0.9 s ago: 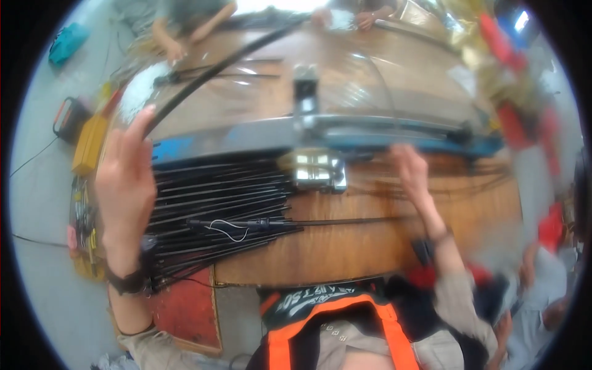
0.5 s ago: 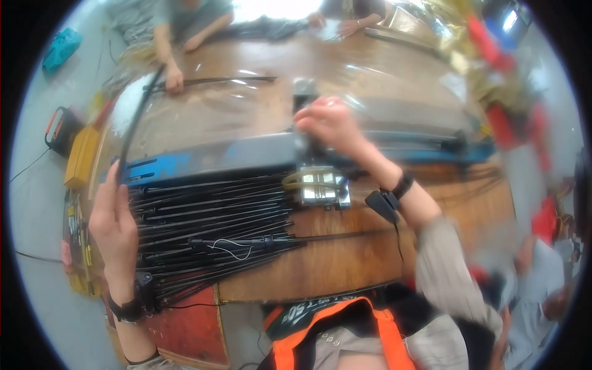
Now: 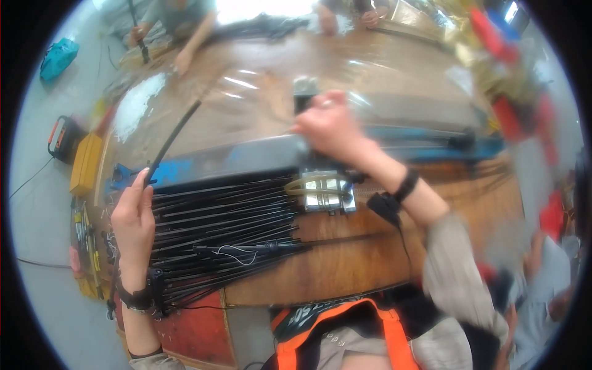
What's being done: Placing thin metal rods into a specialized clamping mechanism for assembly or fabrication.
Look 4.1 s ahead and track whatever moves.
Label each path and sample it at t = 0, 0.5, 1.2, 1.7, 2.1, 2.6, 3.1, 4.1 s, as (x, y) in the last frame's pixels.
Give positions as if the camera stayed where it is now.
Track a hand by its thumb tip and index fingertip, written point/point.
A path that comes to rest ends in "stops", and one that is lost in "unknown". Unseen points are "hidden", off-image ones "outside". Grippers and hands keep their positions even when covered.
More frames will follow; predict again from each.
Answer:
black metal shaft with cord loop: (154, 166) (207, 153) (210, 152) (204, 155) (205, 156) (186, 128) (208, 95) (208, 95)
black metal shaft with cord loop: (301, 244) (301, 244) (301, 244) (301, 244) (301, 244) (300, 248) (328, 232) (154, 174)
left hand: (144, 190)/(144, 168) (263, 144)/(265, 138) (278, 136)/(268, 140) (271, 139)/(264, 143) (274, 141)/(266, 144) (220, 125)/(224, 117) (361, 235)/(378, 220) (147, 194)/(146, 174)
right hand: (302, 125)/(307, 127) (447, 132)/(446, 133) (445, 137)/(445, 133) (392, 188)/(393, 174) (367, 183)/(365, 169) (400, 238)/(402, 231) (398, 224)/(400, 216) (290, 134)/(292, 136)

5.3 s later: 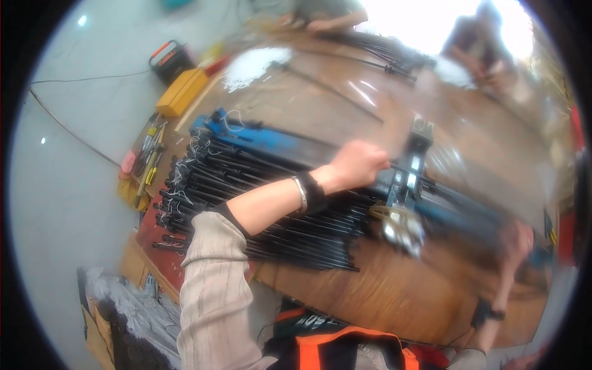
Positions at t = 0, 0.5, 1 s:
left hand: (384, 168)/(376, 166) (377, 163)/(370, 162) (375, 160)/(371, 158)
right hand: (513, 231)/(514, 226) (457, 246)/(461, 236) (432, 235)/(436, 224)

